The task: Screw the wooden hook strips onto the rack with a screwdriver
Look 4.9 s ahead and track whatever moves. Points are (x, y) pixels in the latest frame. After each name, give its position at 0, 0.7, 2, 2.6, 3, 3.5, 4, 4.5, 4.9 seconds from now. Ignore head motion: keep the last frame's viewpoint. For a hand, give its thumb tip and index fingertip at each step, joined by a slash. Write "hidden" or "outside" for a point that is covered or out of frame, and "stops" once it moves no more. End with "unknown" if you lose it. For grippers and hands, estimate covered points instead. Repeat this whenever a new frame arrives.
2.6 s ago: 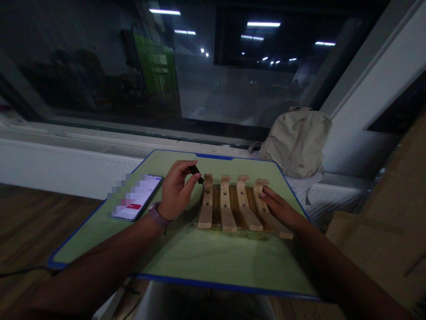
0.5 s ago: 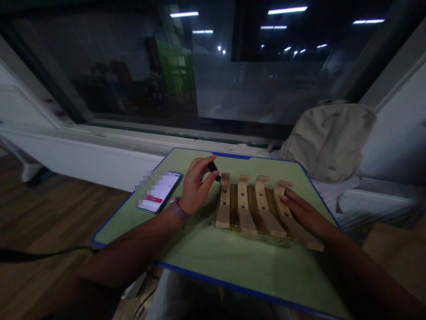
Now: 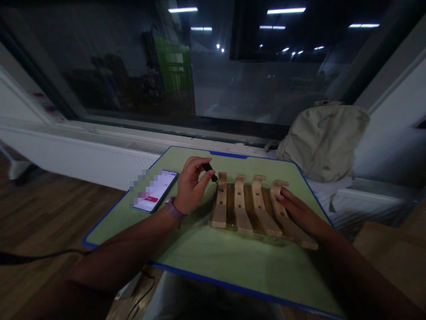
left hand: (213, 171)/(211, 160) (210, 169)/(207, 151) (213, 173)/(213, 159) stops

